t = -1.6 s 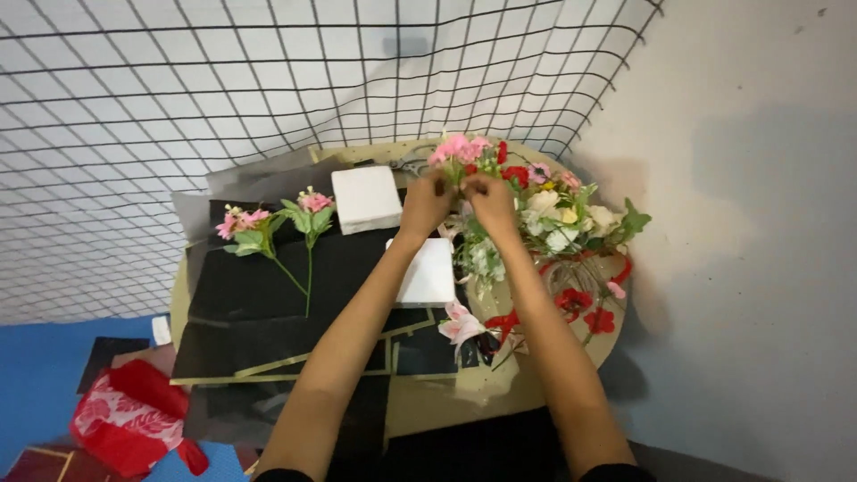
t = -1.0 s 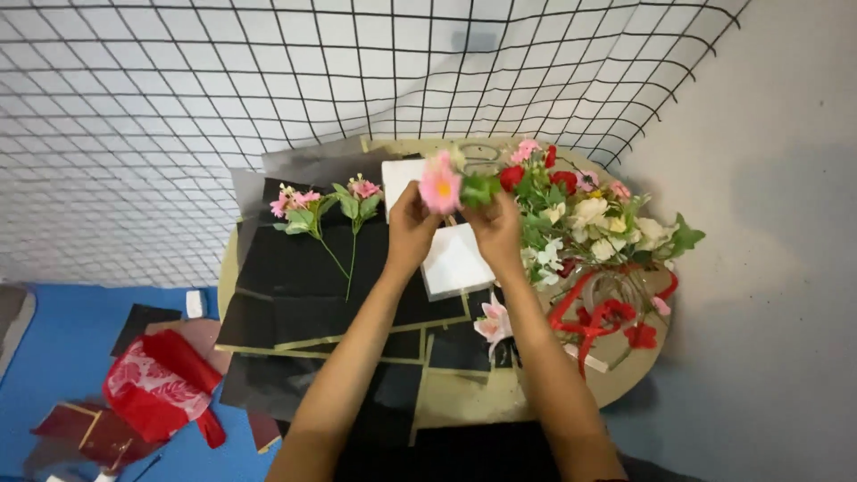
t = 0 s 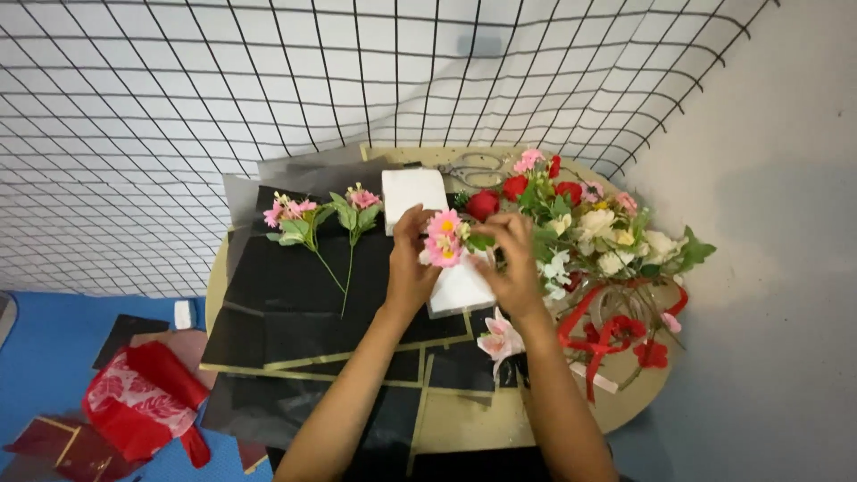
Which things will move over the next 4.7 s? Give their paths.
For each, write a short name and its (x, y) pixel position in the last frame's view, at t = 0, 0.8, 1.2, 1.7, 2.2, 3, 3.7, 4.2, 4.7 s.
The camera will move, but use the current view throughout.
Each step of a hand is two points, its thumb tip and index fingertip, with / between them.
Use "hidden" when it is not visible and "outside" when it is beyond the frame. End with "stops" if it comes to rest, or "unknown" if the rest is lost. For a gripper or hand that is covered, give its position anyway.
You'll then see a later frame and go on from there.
pink artificial daisy sprig: (447, 240) (458, 221) (456, 226) (455, 229) (460, 235) (461, 229) (456, 231) (455, 228) (462, 237)
left hand: (454, 248)/(424, 206) (460, 241)/(455, 233) (460, 243)/(458, 242) (455, 239)/(456, 243) (459, 244)/(460, 248) (467, 251)/(460, 239) (454, 240)/(452, 237) (448, 234)/(449, 236) (454, 246)/(452, 247)
right hand: (474, 249)/(472, 238) (460, 248)/(465, 235) (459, 245)/(466, 240) (467, 240)/(464, 239) (461, 244)/(467, 252) (459, 246)/(468, 241) (454, 257)/(462, 239) (460, 260)/(460, 240) (463, 262)/(473, 253)

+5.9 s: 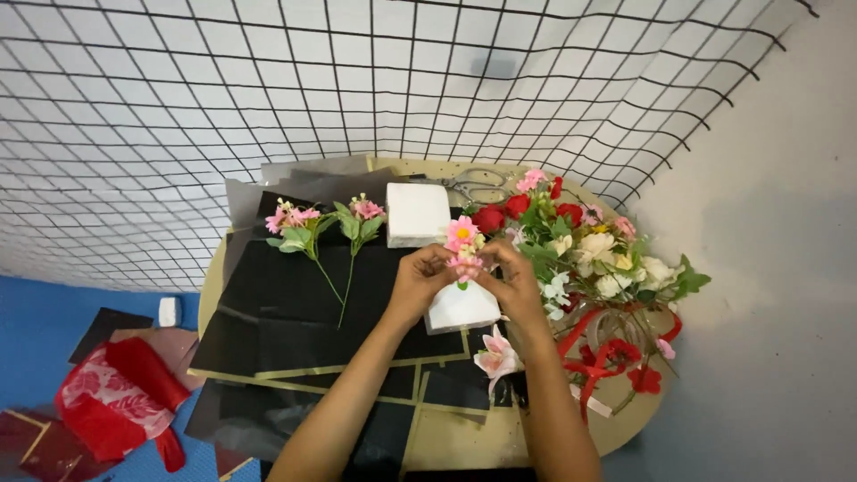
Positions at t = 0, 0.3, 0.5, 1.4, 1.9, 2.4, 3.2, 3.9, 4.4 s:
pink artificial daisy sprig: (465, 249) (466, 247) (469, 251) (464, 252) (465, 248) (463, 250) (460, 250) (476, 267) (459, 273)
left hand: (470, 270)/(463, 261) (475, 279)/(463, 260) (471, 283)/(463, 264) (459, 256)/(457, 261) (470, 266)/(461, 262) (462, 259)/(457, 260) (456, 258)/(452, 259) (465, 264)/(459, 268) (446, 245)/(443, 250)
right hand: (464, 271)/(476, 262) (471, 258)/(479, 263) (477, 257)/(483, 270) (478, 251)/(475, 270) (464, 261)/(479, 267) (483, 252)/(476, 263) (457, 282)/(466, 260) (502, 248)/(501, 243) (479, 281)/(484, 262)

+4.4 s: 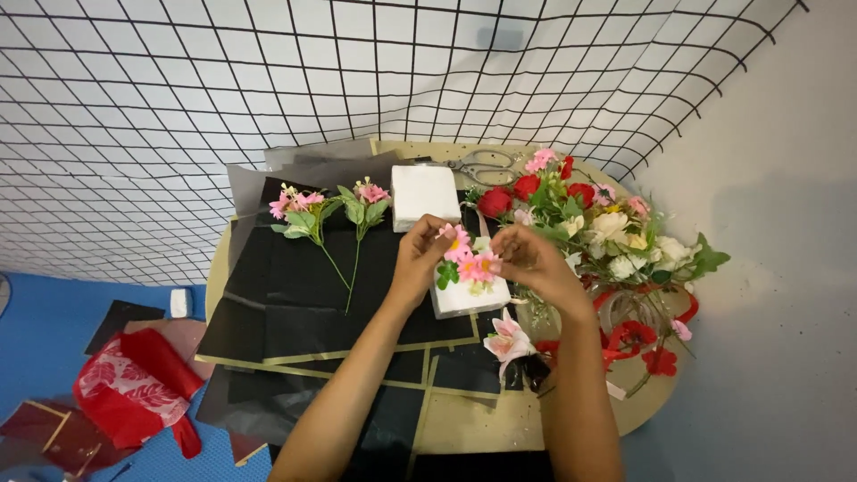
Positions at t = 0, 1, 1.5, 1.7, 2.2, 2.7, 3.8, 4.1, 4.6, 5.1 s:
left hand: (453, 230)/(450, 235) (471, 267)/(470, 247) (469, 254)/(466, 236) (471, 255)/(465, 237) (474, 256)/(468, 243) (473, 252)/(469, 246) (475, 261)/(478, 247) (470, 256)/(472, 240) (477, 259)/(471, 241) (471, 253)/(473, 246)
right hand: (488, 266)/(492, 246) (478, 245)/(488, 227) (473, 260)/(480, 231) (467, 264)/(468, 243) (473, 248)/(473, 241) (475, 241)/(476, 240) (478, 246)/(486, 236) (495, 234)/(498, 226) (467, 251)/(474, 245) (469, 249)/(473, 248)

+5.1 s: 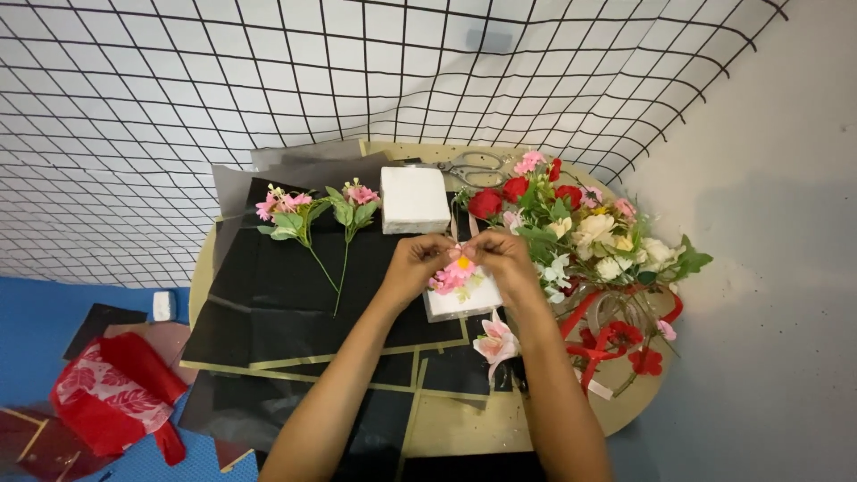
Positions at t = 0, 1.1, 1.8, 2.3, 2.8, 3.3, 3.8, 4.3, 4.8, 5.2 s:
left hand: (461, 253)/(462, 246) (457, 246)/(458, 241) (447, 239)/(450, 240) (457, 253)/(458, 239) (460, 264)/(461, 241) (452, 256)/(455, 237) (457, 257)/(460, 243) (459, 256)/(460, 244) (451, 242)/(449, 232) (468, 269)/(456, 231)
right hand: (458, 249)/(463, 248) (463, 248)/(465, 253) (478, 247)/(466, 235) (458, 267)/(464, 227) (465, 274)/(476, 234) (479, 266)/(483, 231) (453, 277)/(464, 232) (457, 286)/(467, 238) (470, 279)/(486, 224) (467, 255)/(480, 228)

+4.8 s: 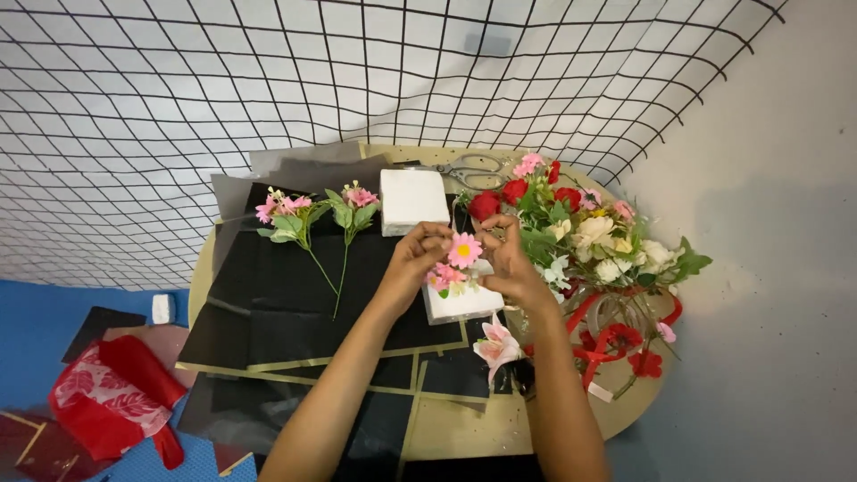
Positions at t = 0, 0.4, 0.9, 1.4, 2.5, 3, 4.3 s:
pink artificial daisy sprig: (455, 264) (460, 271) (463, 275) (471, 262) (471, 248) (478, 229) (500, 221)
left hand: (451, 243)/(450, 233) (468, 270)/(456, 233) (469, 274)/(455, 238) (461, 264)/(451, 229) (465, 263)/(465, 246) (471, 233)/(471, 228) (504, 239)/(493, 214)
right hand: (470, 280)/(486, 226) (467, 256)/(480, 229) (474, 243)/(481, 232) (492, 231)/(499, 228) (480, 242)/(502, 245) (480, 236)/(491, 225) (501, 222)/(515, 218)

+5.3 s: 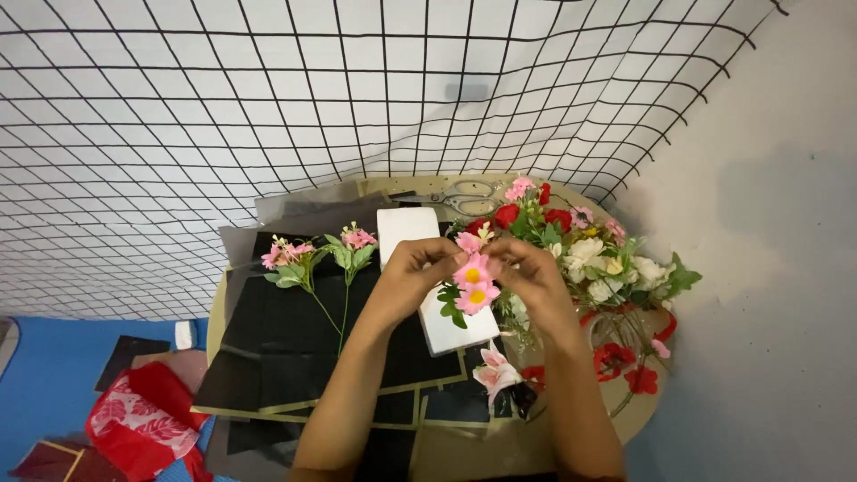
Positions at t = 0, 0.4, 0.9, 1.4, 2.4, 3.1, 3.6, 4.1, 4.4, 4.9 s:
pink artificial daisy sprig: (473, 274) (480, 274) (488, 289) (481, 282) (480, 304) (455, 355) (462, 347) (477, 295) (475, 293) (469, 276)
left hand: (468, 266)/(475, 268) (482, 280)/(479, 270) (487, 285)/(487, 281) (475, 274)/(480, 262) (469, 318)/(469, 284) (446, 367)/(439, 352) (452, 361)/(452, 333) (462, 309)/(474, 275) (460, 308)/(467, 270) (468, 281)/(464, 257)
right hand: (484, 255)/(480, 260) (475, 263)/(480, 261) (490, 267)/(491, 270) (490, 282)/(486, 268) (489, 304)/(492, 301) (473, 354)/(462, 341) (480, 346)/(464, 332) (493, 296)/(488, 297) (493, 290)/(482, 298) (481, 285)/(478, 281)

